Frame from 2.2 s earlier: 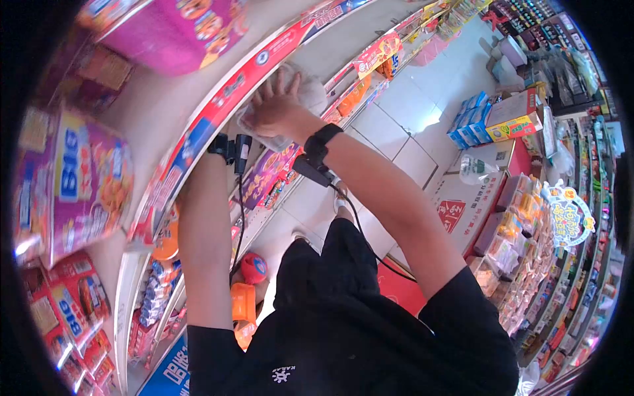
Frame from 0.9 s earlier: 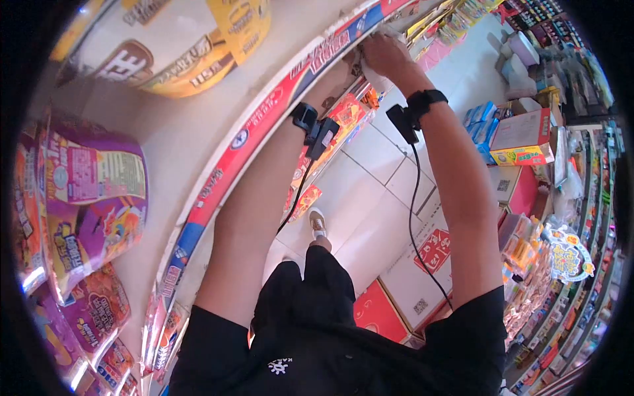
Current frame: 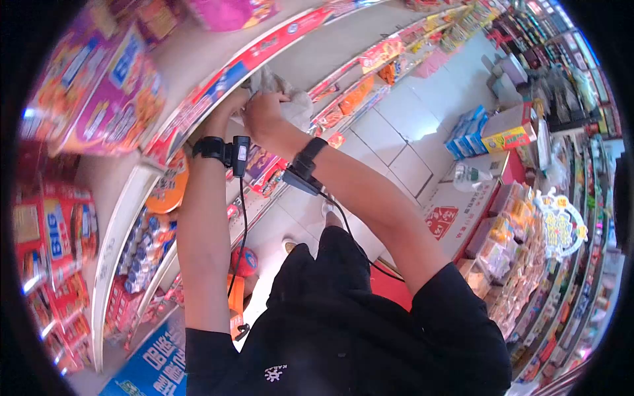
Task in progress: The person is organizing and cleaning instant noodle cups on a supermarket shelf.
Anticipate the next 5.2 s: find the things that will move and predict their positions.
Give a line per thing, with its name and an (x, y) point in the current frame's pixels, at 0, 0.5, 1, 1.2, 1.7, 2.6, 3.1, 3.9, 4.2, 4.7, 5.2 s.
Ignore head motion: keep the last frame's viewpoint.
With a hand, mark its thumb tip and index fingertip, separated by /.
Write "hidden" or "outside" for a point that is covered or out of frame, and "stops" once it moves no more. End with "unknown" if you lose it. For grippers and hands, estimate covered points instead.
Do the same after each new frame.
grey-white cleaning cloth: (282, 97) (317, 76) (274, 100) (265, 103) (241, 112) (309, 161) (248, 136) (264, 107) (258, 133) (249, 116) (254, 84)
left hand: (251, 89)/(244, 72) (292, 54)/(282, 40) (247, 78)/(223, 69) (244, 100)/(211, 92) (248, 133)/(226, 125) (285, 189)/(284, 171) (244, 156)/(232, 145) (259, 123)/(249, 103) (250, 153)/(244, 134) (252, 123)/(237, 109) (254, 84)/(226, 74)
right hand: (251, 122)/(254, 108) (300, 71)/(302, 49) (258, 100)/(249, 80) (258, 103)/(240, 95) (268, 100)/(244, 105) (335, 147)/(310, 147) (273, 122)/(250, 123) (314, 95)/(284, 82) (290, 118)/(264, 115) (276, 95)/(256, 90) (262, 96)/(250, 78)

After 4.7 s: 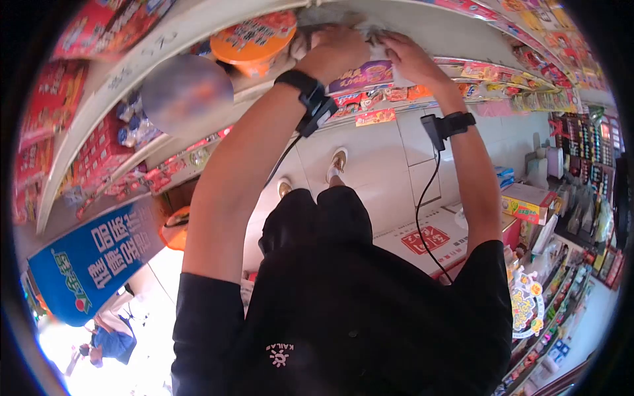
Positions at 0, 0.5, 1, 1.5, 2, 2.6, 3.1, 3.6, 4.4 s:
grey-white cleaning cloth: (369, 35) (369, 17) (474, 22) (493, 32) (474, 33) (390, 17) (353, 31) (391, 36) (312, 39)
left hand: (370, 41)/(362, 23) (377, 17)/outside (467, 25)/(465, 8) (500, 34)/(500, 24) (478, 26)/(475, 10) (382, 14)/outside (357, 44)/(338, 17) (411, 64)/(396, 33) (261, 32)/(254, 2)
right hand: (402, 37)/(389, 21) (383, 30)/(381, 10) (488, 35)/(488, 27) (502, 39)/(506, 36) (479, 31)/(480, 24) (383, 25)/(389, 10) (361, 46)/(349, 32) (405, 77)/(418, 53) (313, 68)/(333, 24)

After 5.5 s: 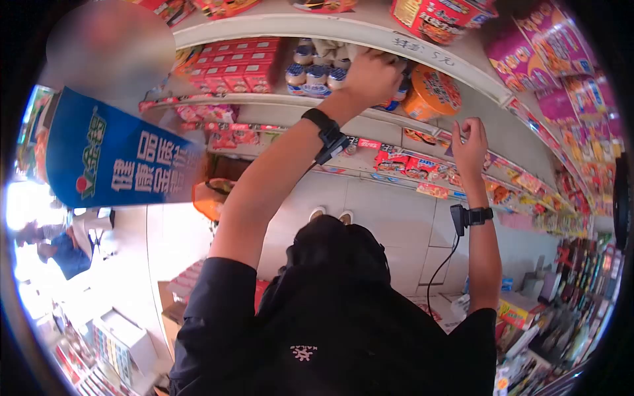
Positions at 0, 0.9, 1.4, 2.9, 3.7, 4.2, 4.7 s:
grey-white cleaning cloth: (339, 51) (346, 46) (359, 72) hidden hidden hidden hidden
orange instant noodle cup: (432, 94) (424, 89) (460, 109) (556, 176) (566, 182) stops
orange instant noodle cup: hidden hidden hidden (544, 159) (552, 157) (559, 161) (564, 167)
left hand: (396, 74)/(399, 65) (349, 85)/(357, 71) (399, 118)/(410, 114) (540, 158)/(549, 156) (550, 163)/(556, 150) (566, 151)/(563, 148) (565, 172)/(562, 158)
right hand: (457, 123)/(463, 121) (419, 99)/(432, 80) (467, 117)/(478, 107) (554, 179)/(560, 176) (558, 185)/(568, 183) stops

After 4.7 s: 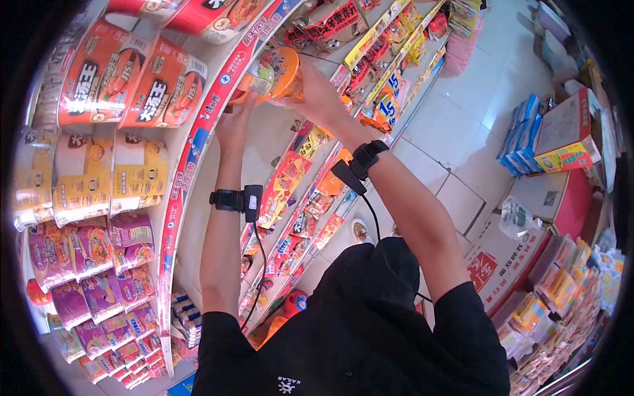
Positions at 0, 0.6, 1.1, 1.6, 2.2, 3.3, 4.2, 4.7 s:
orange instant noodle cup: (286, 75) (289, 68) (298, 89) stops
orange instant noodle cup: (252, 81) (259, 67) (263, 66) (276, 62) (277, 68) (281, 60) (276, 63) (274, 70)
left hand: (253, 91)/(238, 87) (278, 78)/(244, 68) (288, 75)/(252, 65) (300, 83)/(269, 62) (296, 101)/(254, 78) (296, 83)/(258, 62) (277, 102)/(253, 83) (305, 101)/(282, 70)
right hand: (282, 99)/(297, 57) (278, 87)/(290, 45) (327, 70)/(320, 44) (298, 64)/(307, 37) (273, 73)/(278, 26) (281, 74)/(296, 29) (279, 79)/(292, 32) (278, 90)/(289, 39)

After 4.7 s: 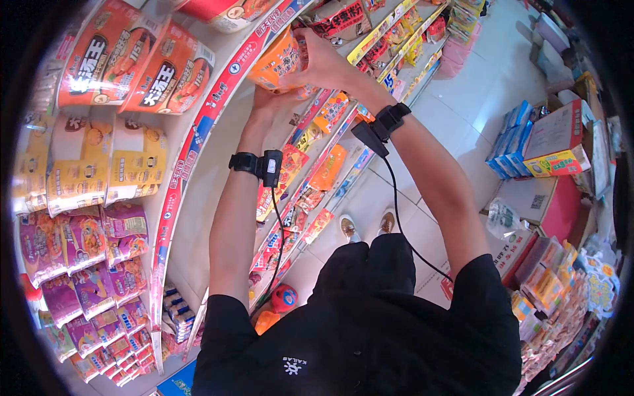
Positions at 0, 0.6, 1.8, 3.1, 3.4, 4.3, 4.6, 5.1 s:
orange instant noodle cup: (277, 63) (283, 61) (290, 51) stops
yellow instant noodle cup: hidden hidden hidden (166, 357) (166, 357) (178, 361) (203, 354) (291, 361)
red-orange noodle cup with dark lettering: hidden hidden hidden (172, 359) (171, 354) (184, 371) (200, 370) (210, 348)
left hand: (306, 95)/(285, 64) (302, 95)/(275, 66) (248, 312)/(244, 311) (173, 357)/(168, 361) (170, 351)/(162, 352) (193, 374)/(181, 373) (210, 375)/(192, 371) (226, 358)/(201, 345)
right hand: (282, 83)/(296, 34) (290, 76)/(305, 31) (262, 289)/(268, 285) (176, 363)/(167, 359) (167, 363)/(160, 355) (186, 373)/(175, 360) (207, 364)/(202, 356) (279, 368)/(297, 366)

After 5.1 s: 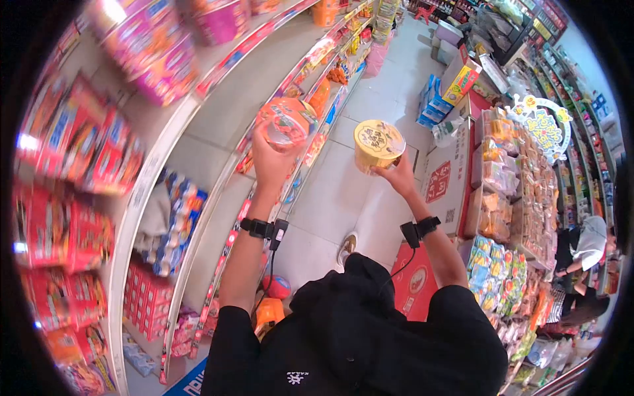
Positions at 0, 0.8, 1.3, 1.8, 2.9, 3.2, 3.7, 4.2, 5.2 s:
yellow instant noodle cup: (378, 146) (367, 46) (354, 19) (340, 1) (321, 7) (316, 12) (317, 11) (320, 13) hidden
red-orange noodle cup with dark lettering: (287, 123) (309, 25) (314, 21) (317, 19) (327, 20) (324, 23) (326, 23) (326, 23) hidden
left hand: (308, 143)/(274, 120) (316, 30)/(292, 22) (316, 29)/(298, 19) (320, 25)/(306, 15) (319, 20)/(303, 11) (319, 26)/(297, 17) (321, 27)/(300, 18) (337, 52)/(336, 51) (273, 220)/(267, 220)
right hand: (370, 166)/(390, 137) (366, 59)/(377, 46) (355, 29)/(363, 20) (339, 11)/(346, 1) (330, 13)/(327, 5) (332, 23)/(329, 12) (337, 28)/(331, 16) (366, 66)/(367, 63) (304, 188)/(307, 182)

